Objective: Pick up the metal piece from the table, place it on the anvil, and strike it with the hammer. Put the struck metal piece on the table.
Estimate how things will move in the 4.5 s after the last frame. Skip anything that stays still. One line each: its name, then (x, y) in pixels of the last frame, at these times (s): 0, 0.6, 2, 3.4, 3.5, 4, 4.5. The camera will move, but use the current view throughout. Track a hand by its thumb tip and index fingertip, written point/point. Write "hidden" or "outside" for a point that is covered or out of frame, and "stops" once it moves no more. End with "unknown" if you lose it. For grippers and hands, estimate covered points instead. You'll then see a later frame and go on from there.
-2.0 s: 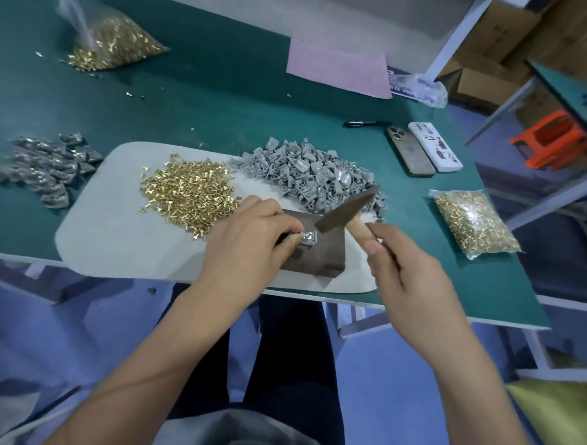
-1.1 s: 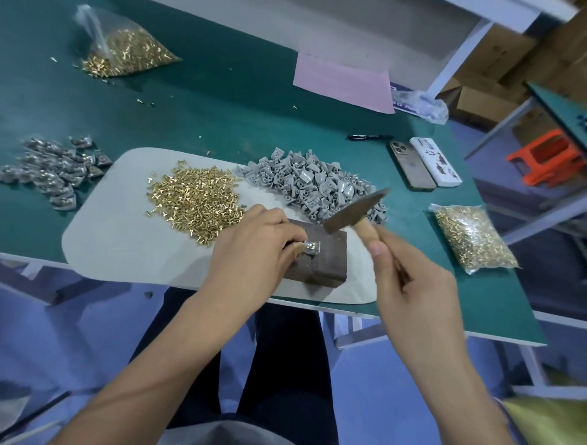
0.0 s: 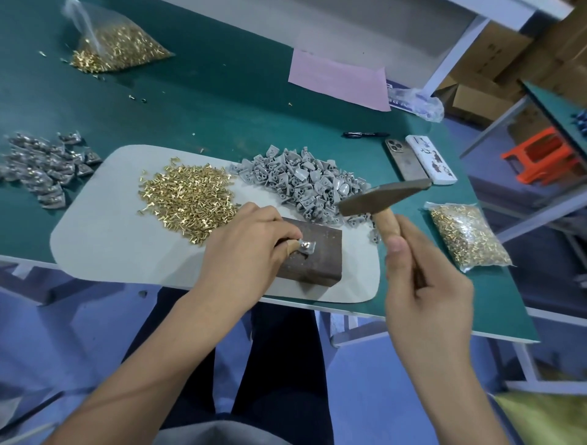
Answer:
wooden-handled hammer: (386, 221) (373, 232) (354, 238) (390, 306) stops
small gray metal piece: (306, 247) (307, 248) (306, 248) (75, 217) (61, 213) (51, 198) (52, 198)
left hand: (299, 238)/(300, 237) (301, 239)/(301, 235) (301, 240)/(300, 235) (51, 231)/(38, 215) (45, 227)/(36, 215) (28, 215)/(19, 200) (172, 242)/(172, 217)
right hand: (397, 243)/(386, 215) (385, 251)/(371, 225) (364, 258)/(355, 233) (73, 206)/(71, 210) (63, 205)/(60, 209) (54, 185)/(47, 176) (214, 205)/(210, 202)

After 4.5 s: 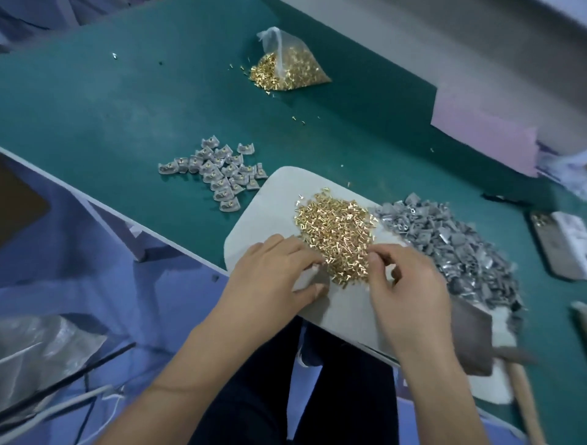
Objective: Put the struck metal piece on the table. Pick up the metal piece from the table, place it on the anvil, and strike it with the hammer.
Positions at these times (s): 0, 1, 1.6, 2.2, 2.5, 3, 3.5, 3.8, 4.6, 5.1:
small gray metal piece: hidden hidden hidden (390, 208) (404, 206) (425, 264) (452, 339) stops
left hand: (327, 281)/(328, 254) (361, 280)/(356, 278) (446, 259)/(425, 282) (389, 208)/(395, 198) (406, 209)/(413, 200) (477, 323)/(450, 317) (448, 340)/(459, 325) (447, 336)/(453, 331) (455, 337)/(459, 336) (445, 336)/(452, 333)
right hand: (374, 256)/(367, 250) (436, 297)/(429, 291) (442, 275)/(444, 277) (439, 266)/(439, 268) (452, 263)/(450, 264) (493, 323)/(501, 327) (471, 337)/(478, 337) (460, 336)/(455, 333) (461, 338)/(454, 343) (461, 340)/(463, 348)

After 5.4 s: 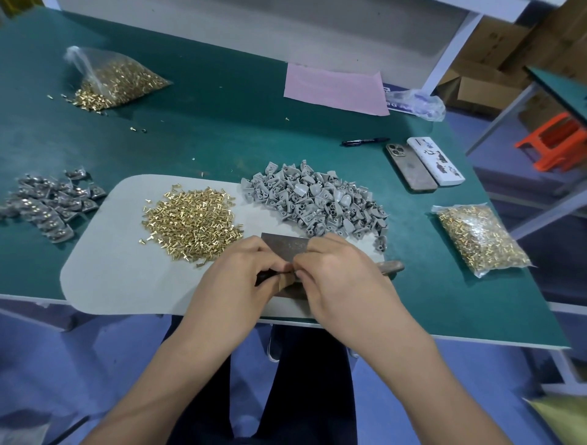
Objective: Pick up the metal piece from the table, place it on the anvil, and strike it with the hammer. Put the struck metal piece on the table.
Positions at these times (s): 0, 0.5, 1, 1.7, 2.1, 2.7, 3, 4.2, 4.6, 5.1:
wooden-handled hammer: (392, 268) (392, 268) (387, 286) (365, 253) (345, 271) (344, 266) (361, 272) (387, 329) stops
small gray metal piece: (293, 273) (297, 275) (309, 270) (312, 272) (309, 274) (310, 273) (312, 272) (240, 253) (90, 256) (60, 249)
left hand: (289, 278)/(297, 282) (295, 275)/(296, 270) (302, 271)/(301, 268) (307, 268)/(305, 261) (308, 267)/(305, 260) (306, 266)/(305, 261) (306, 269)/(305, 263) (230, 260)/(234, 253) (74, 264)/(71, 253) (41, 263)/(37, 255)
right hand: (300, 269)/(297, 278) (309, 274)/(303, 284) (384, 299)/(399, 307) (374, 259)/(364, 249) (361, 274)/(353, 256) (358, 270)/(348, 260) (377, 277)/(360, 268) (249, 259)/(243, 247) (94, 249)/(93, 254) (60, 236)/(57, 237)

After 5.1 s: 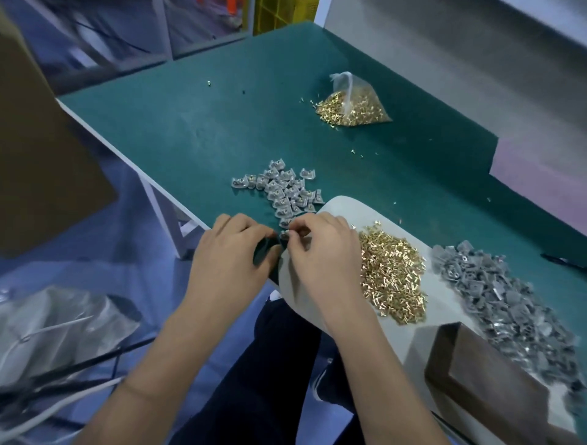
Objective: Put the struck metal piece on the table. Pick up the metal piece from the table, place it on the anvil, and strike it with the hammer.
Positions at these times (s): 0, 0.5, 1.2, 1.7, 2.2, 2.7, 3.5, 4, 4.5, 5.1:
small gray metal piece: hidden hidden hidden hidden hidden (516, 341) (506, 385) (503, 383) (497, 380) (497, 379)
left hand: (276, 245)/(273, 235) (293, 256)/(295, 246) (341, 271)/(338, 252) (345, 259)/(346, 265) (524, 379)/(514, 389) (523, 345)/(535, 335) (503, 393)/(496, 370) (491, 381)/(500, 373) (494, 381)/(496, 370) (497, 381)/(500, 372)
right hand: (294, 228)/(289, 227) (331, 234)/(324, 231) (418, 302)/(411, 298) (418, 302)/(414, 298) (507, 381)/(513, 377) outside (537, 402)/(533, 400) (514, 384)/(511, 384) (517, 378)/(503, 370) (511, 387)/(503, 381)

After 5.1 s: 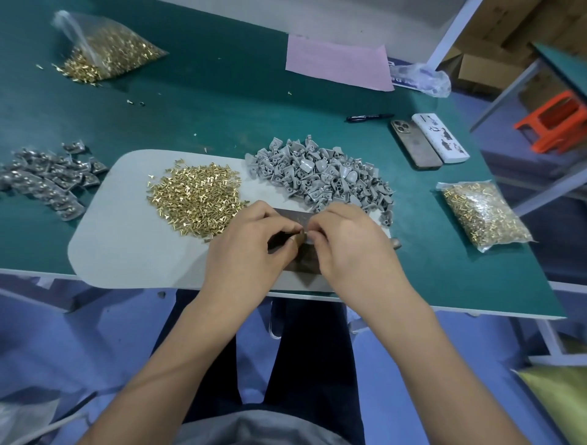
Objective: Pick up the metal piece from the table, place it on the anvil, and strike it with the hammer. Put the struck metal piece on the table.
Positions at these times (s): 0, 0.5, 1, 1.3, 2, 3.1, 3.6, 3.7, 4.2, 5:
wooden-handled hammer: (396, 244) (396, 244) (382, 259) (404, 257) (344, 221) (392, 243) (386, 265) stops
small gray metal piece: (304, 235) (305, 234) (312, 236) (313, 235) (312, 235) (315, 236) (303, 228) (284, 220) (142, 214) (70, 213)
left hand: (302, 236)/(302, 228) (305, 236)/(305, 229) (307, 234)/(305, 230) (307, 231)/(306, 229) (307, 233)/(307, 226) (309, 232)/(308, 228) (290, 234)/(292, 230) (274, 228)/(274, 223) (133, 225)/(134, 216) (54, 214)/(47, 220)
right hand: (315, 234)/(310, 234) (314, 230)/(308, 236) (385, 242)/(394, 237) (410, 264)/(406, 270) (351, 221)/(343, 217) (400, 247)/(395, 244) (320, 233)/(317, 220) (292, 228)/(289, 216) (148, 212)/(139, 212) (71, 207)/(69, 204)

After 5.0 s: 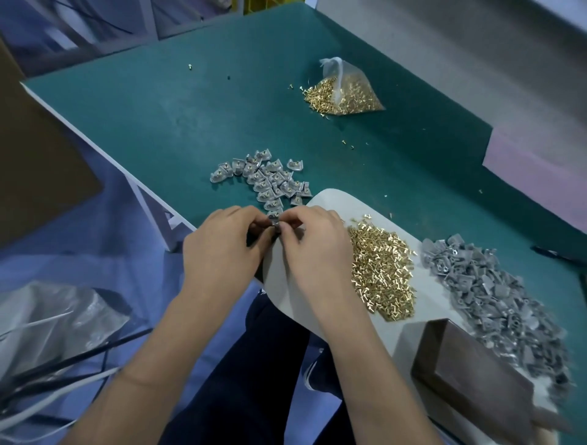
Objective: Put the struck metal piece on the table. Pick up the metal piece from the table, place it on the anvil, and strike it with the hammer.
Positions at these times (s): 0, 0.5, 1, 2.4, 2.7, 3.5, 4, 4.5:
small gray metal piece: hidden hidden hidden (500, 337) (501, 346) (506, 379) (495, 382) (479, 382)
left hand: (273, 224)/(264, 224) (329, 273)/(333, 260) (380, 294)/(381, 289) (512, 347)/(510, 327) (502, 336)/(509, 335) (493, 386)/(508, 390) (491, 372)/(519, 378) (469, 370)/(487, 373)
right hand: (283, 221)/(281, 217) (346, 239)/(340, 237) (408, 292)/(403, 289) (575, 423)/(576, 424) (570, 422)/(572, 425) (548, 413)/(550, 418) (552, 412)/(554, 418) (508, 389)/(509, 395)

